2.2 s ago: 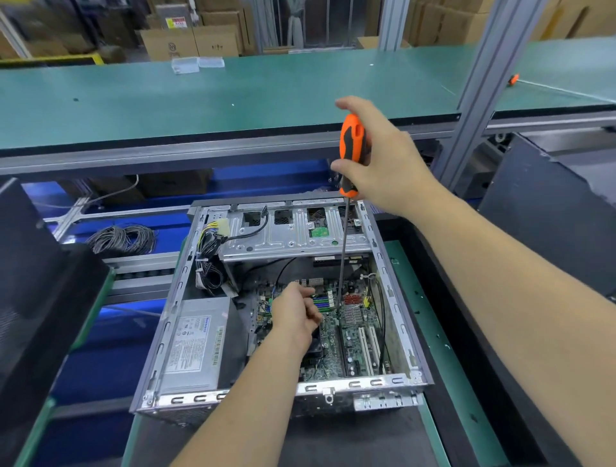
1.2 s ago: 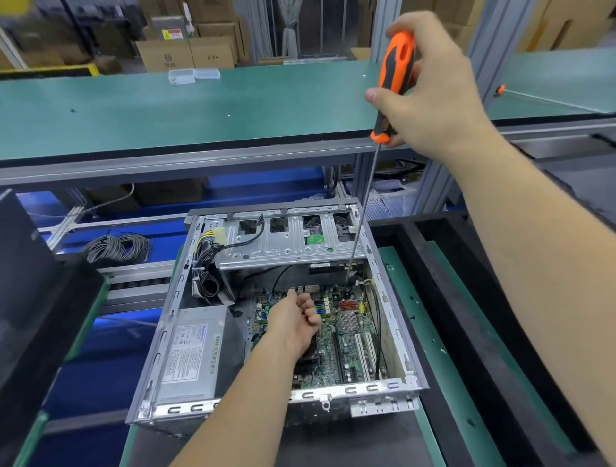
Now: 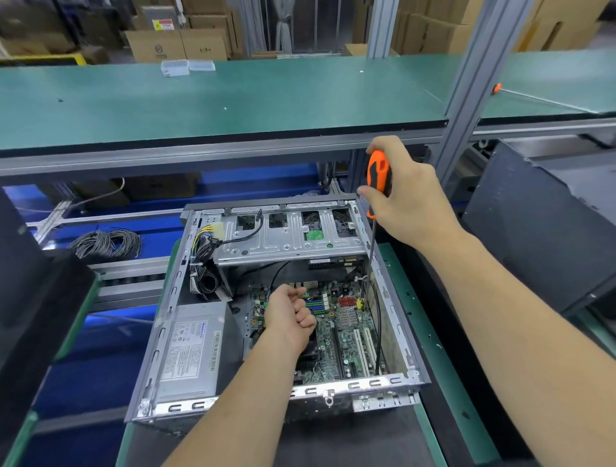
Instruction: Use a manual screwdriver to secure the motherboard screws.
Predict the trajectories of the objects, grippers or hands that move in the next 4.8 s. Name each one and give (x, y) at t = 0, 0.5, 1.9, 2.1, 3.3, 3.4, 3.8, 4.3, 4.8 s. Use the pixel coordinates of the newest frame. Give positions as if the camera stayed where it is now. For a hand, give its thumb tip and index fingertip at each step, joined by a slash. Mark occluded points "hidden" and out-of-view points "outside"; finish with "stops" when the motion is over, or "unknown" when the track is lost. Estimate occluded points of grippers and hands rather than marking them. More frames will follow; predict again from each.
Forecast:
long screwdriver with orange and black handle: (376, 188) (377, 183) (384, 183) (385, 185) (380, 208) (378, 208) (346, 215) (356, 216) (368, 216)
left hand: (299, 296)/(305, 295) (301, 296)/(308, 294) (319, 299)/(327, 298) (317, 298)/(325, 298) (318, 299)/(326, 297) (318, 298)/(326, 297) (319, 300)/(328, 300) (320, 302)/(326, 302) (320, 300)/(313, 311)
right hand: (361, 188)/(371, 152) (360, 185)/(372, 148) (366, 186)/(380, 161) (365, 188)/(380, 164) (359, 170)/(383, 164) (354, 167)/(367, 167) (343, 200)/(333, 196) (341, 195)/(355, 197) (351, 193)/(371, 193)

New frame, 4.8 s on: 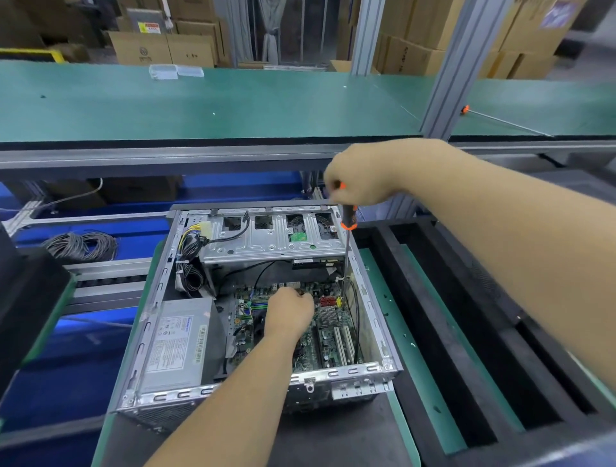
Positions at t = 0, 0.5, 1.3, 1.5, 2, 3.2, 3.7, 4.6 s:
long screwdriver with orange and black handle: (348, 218) (360, 218) (361, 216) (358, 219) (347, 218) (346, 187) (347, 202) (348, 207)
left hand: (303, 299)/(296, 309) (308, 300)/(300, 312) (307, 300)/(299, 310) (308, 301)/(299, 311) (309, 300)/(300, 309) (318, 309)/(330, 311) (318, 310)/(328, 307) (318, 309)/(327, 305)
right hand: (334, 196)/(352, 196) (336, 200)/(359, 193) (332, 203)/(363, 194) (337, 213)/(352, 195) (340, 210)/(326, 197) (338, 173)/(332, 130) (339, 188)/(336, 153) (339, 193)/(337, 157)

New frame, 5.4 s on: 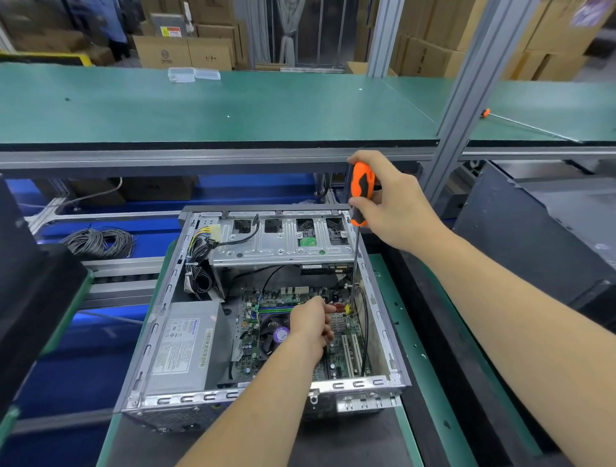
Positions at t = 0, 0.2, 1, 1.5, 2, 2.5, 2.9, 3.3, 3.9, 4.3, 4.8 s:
long screwdriver with orange and black handle: (358, 214) (358, 217) (359, 217) (329, 222) (369, 220) (361, 221) (363, 220) (360, 218) (363, 192) (386, 157) (419, 97)
right hand: (349, 198)/(349, 161) (350, 200)/(347, 163) (348, 200)/(347, 163) (319, 231)/(310, 192) (364, 207)/(355, 205) (347, 195)/(347, 194) (336, 202)/(363, 198) (345, 199)/(345, 185) (356, 198)/(348, 166) (384, 136)/(384, 93) (422, 49)/outside

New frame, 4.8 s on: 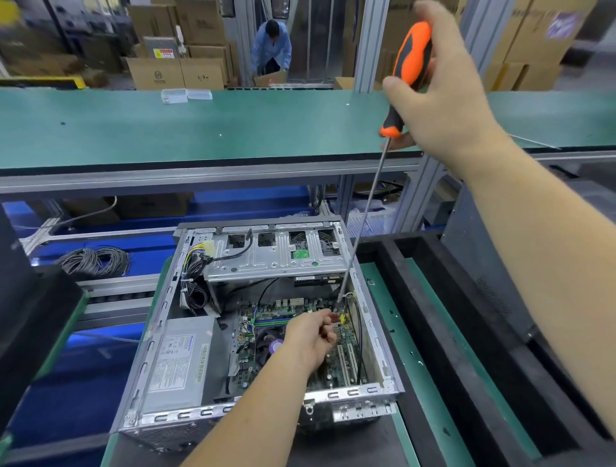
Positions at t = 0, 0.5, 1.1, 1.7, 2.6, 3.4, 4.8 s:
long screwdriver with orange and black handle: (395, 117) (403, 169) (447, 267) (352, 284) (364, 269) (358, 300) (347, 273)
left hand: (326, 325)/(334, 320) (353, 304)/(366, 292) (422, 269)/(408, 281) (204, 284)/(202, 236) (192, 323)/(164, 309) (207, 246)/(197, 235) (175, 312)/(149, 289)
right hand: (394, 76)/(417, 8) (391, 174)/(389, 166) (432, 273)/(435, 267) (362, 296)/(367, 297) (375, 275)/(378, 278) (357, 315)/(362, 287) (352, 281)/(354, 285)

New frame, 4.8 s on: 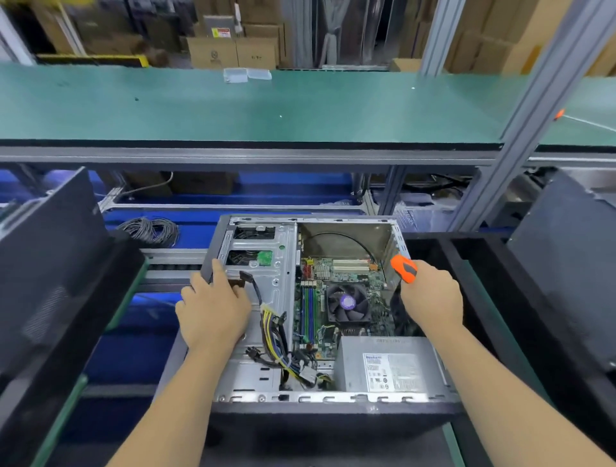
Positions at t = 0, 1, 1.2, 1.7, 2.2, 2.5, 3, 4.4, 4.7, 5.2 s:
long screwdriver with orange and black handle: (406, 271) (595, 120) (463, 157) (406, 276) (433, 277) (441, 304) (421, 255) (400, 265) (409, 282) (467, 30)
open desktop computer case: (313, 313) (319, 316) (315, 315) (314, 318) (321, 318) (320, 318) (332, 316) (329, 329) (333, 344) (332, 341)
left hand: (234, 289)/(211, 264) (288, 237)/(277, 215) (260, 255)/(243, 231) (215, 249)/(213, 265) (234, 252)/(216, 239) (242, 248)/(226, 242) (226, 281)/(198, 304) (232, 277)/(222, 287) (222, 295)/(219, 304) (308, 305)/(306, 292)
right hand: (411, 279)/(414, 283) (569, 70)/(581, 85) (419, 152)/(439, 141) (402, 283)/(422, 294) (452, 299)/(454, 291) (443, 318)/(439, 318) (421, 266)/(416, 264) (413, 276)/(397, 259) (422, 291)/(407, 277) outside/(464, 7)

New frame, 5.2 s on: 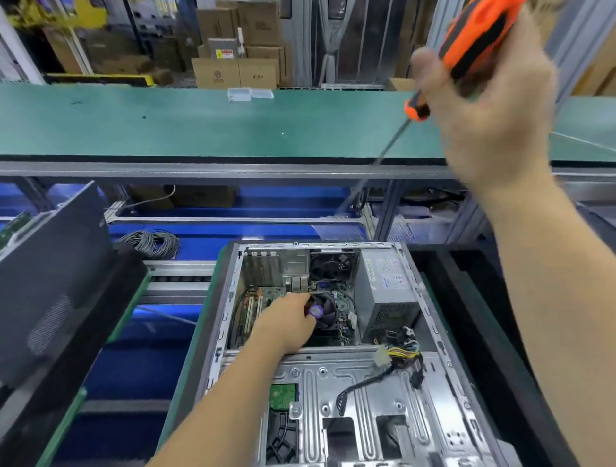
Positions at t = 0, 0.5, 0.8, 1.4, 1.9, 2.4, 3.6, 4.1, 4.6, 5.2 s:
long screwdriver with orange and black handle: (452, 63) (372, 179) (359, 197) (375, 194) (381, 207) (385, 199) (351, 208) (351, 210) (363, 213) (355, 209)
left hand: (310, 315)/(307, 303) (317, 323)/(317, 305) (319, 323)/(319, 305) (319, 322)/(318, 310) (342, 325)/(342, 322) (306, 302)/(305, 297) (301, 297)/(300, 302) stops
right hand: (429, 34)/(449, 43) (357, 177)/(374, 139) (344, 200)/(357, 167) (359, 200)/(377, 166) (365, 209)/(379, 177) (369, 201)/(388, 170) (345, 197)/(352, 191) (338, 199)/(354, 191) (352, 211)/(363, 188) (341, 199)/(360, 192)

